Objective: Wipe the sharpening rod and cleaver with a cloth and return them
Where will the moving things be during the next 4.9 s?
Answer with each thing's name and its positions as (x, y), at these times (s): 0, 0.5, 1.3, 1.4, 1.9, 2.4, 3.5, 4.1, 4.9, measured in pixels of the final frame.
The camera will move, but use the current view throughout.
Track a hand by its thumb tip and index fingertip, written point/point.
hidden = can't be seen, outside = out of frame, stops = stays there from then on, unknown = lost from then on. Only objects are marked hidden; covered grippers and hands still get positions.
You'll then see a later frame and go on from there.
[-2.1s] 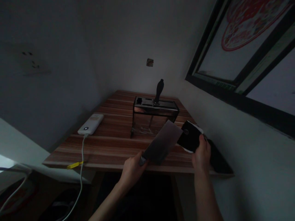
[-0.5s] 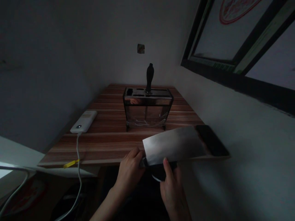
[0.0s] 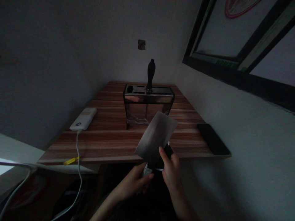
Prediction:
steel cleaver: (155, 140) (154, 144) (149, 139) (149, 138) (149, 133) (150, 137) (149, 139) (151, 130) (151, 137)
black cloth with white edge: (164, 157) (163, 156) (170, 152) (171, 152) (153, 145) (146, 152) (160, 123) (150, 142) (143, 157)
left hand: (154, 175)/(154, 175) (150, 173)/(152, 173) (148, 167)/(145, 172) (148, 167)/(145, 172) (145, 167)/(145, 172) (145, 170)/(143, 172) (147, 170)/(145, 172) (147, 170)/(148, 169) (144, 171)/(144, 157)
right hand: (160, 149)/(159, 145) (162, 148)/(162, 144) (174, 150)/(175, 148) (175, 149)/(177, 147) (154, 156)/(147, 147) (138, 165)/(129, 154) (151, 131)/(147, 119) (141, 153)/(135, 140) (134, 173)/(127, 160)

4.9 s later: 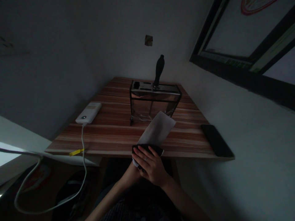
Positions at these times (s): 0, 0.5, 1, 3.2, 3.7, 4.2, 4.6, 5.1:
steel cleaver: (155, 134) (156, 129) (151, 137) (154, 133) (156, 127) (151, 135) (152, 135) (146, 137)
black cloth with white edge: (147, 153) (154, 142) (164, 124) (150, 148) (154, 139) (164, 122) (168, 118) (160, 131)
left hand: (147, 167)/(147, 154) (149, 166)/(150, 166) (150, 165)/(148, 169) (147, 166)/(148, 158) (148, 164)/(149, 166) (149, 165)/(144, 169) (148, 164)/(145, 169) (149, 164)/(148, 168)
right hand: (139, 168)/(132, 155) (144, 153)/(138, 140) (154, 133)/(150, 121) (140, 161)/(133, 149) (143, 151)/(138, 138) (154, 130)/(150, 118) (159, 123)/(157, 112) (149, 139)/(145, 128)

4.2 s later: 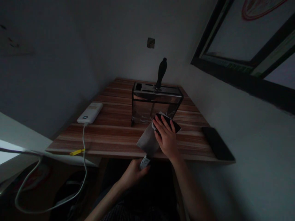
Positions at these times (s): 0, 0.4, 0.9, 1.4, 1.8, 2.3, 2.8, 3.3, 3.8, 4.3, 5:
steel cleaver: (152, 137) (154, 136) (147, 139) (154, 135) (154, 135) (158, 123) (152, 136) (148, 138) (156, 132) (156, 132) (146, 140)
black cloth with white edge: (166, 124) (170, 120) (161, 132) (150, 150) (150, 149) (159, 135) (166, 121) (164, 125) (151, 145) (151, 145) (162, 128)
left hand: (150, 166)/(145, 171) (149, 166)/(146, 170) (150, 166)/(148, 170) (148, 165)/(149, 156) (148, 167)/(149, 156) (149, 166)/(149, 168) (149, 166)/(145, 171) (149, 166)/(148, 169) (149, 168)/(152, 164) (148, 168)/(151, 165) (148, 167)/(148, 169)
right hand: (156, 132)/(152, 120) (161, 124)/(159, 114) (151, 141)/(147, 130) (140, 161)/(134, 152) (140, 162)/(134, 150) (147, 144)/(143, 131) (155, 126)/(155, 113) (151, 131)/(151, 117) (138, 156)/(135, 141) (140, 155)/(134, 141) (150, 135)/(147, 122)

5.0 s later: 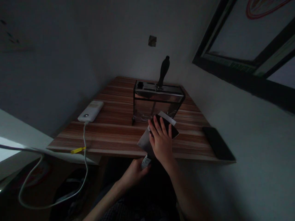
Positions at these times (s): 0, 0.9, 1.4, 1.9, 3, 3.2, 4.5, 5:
steel cleaver: (147, 139) (154, 135) (157, 133) hidden (151, 137) (154, 136) (156, 134) (157, 135)
black cloth with white edge: (164, 126) (169, 121) (151, 146) (150, 147) (165, 123) (168, 119) (149, 150) (149, 149)
right hand: (151, 134)/(149, 121) (161, 131)/(159, 118) (145, 158)/(137, 145) (143, 161)/(135, 146) (156, 133)/(150, 122) (160, 126)/(155, 115) (140, 164)/(132, 152) (141, 162)/(133, 150)

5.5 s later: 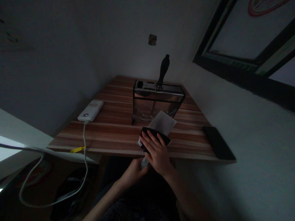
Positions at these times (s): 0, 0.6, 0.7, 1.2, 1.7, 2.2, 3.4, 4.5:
steel cleaver: (159, 126) (153, 136) (154, 136) (149, 138) (156, 134) (156, 134) (154, 136) (156, 132)
black cloth with white edge: (155, 138) (168, 118) (170, 118) (163, 126) (149, 149) (149, 148) (169, 118) (151, 146)
left hand: (149, 165)/(151, 166) (150, 165)/(147, 169) (150, 165)/(147, 170) (150, 165)/(149, 169) (148, 166)/(150, 153) (148, 166)/(149, 151) (150, 166)/(147, 170) (149, 167)/(152, 162)
right hand: (147, 151)/(139, 137) (159, 126)/(156, 114) (161, 125)/(158, 112) (154, 135)/(149, 124) (140, 164)/(132, 153) (141, 162)/(132, 152) (161, 124)/(155, 115) (142, 158)/(135, 147)

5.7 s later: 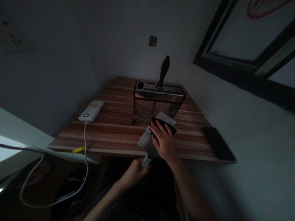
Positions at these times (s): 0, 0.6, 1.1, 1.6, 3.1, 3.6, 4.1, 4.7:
steel cleaver: (149, 139) (154, 137) (147, 140) (156, 134) (154, 136) (154, 136) (156, 133) (157, 135)
black cloth with white edge: (163, 128) (170, 119) (160, 133) (152, 148) (170, 119) (170, 120) (151, 147) (150, 149)
left hand: (151, 165)/(149, 169) (150, 166)/(148, 170) (151, 165)/(151, 166) (149, 167)/(151, 161) (150, 166)/(148, 170) (151, 165)/(149, 169) (149, 167)/(152, 162) (148, 165)/(149, 151)
right hand: (154, 137)/(148, 126) (163, 125)/(157, 115) (153, 142)/(147, 132) (145, 161)/(135, 150) (162, 125)/(157, 115) (162, 127)/(159, 114) (144, 159)/(135, 147) (142, 162)/(133, 152)

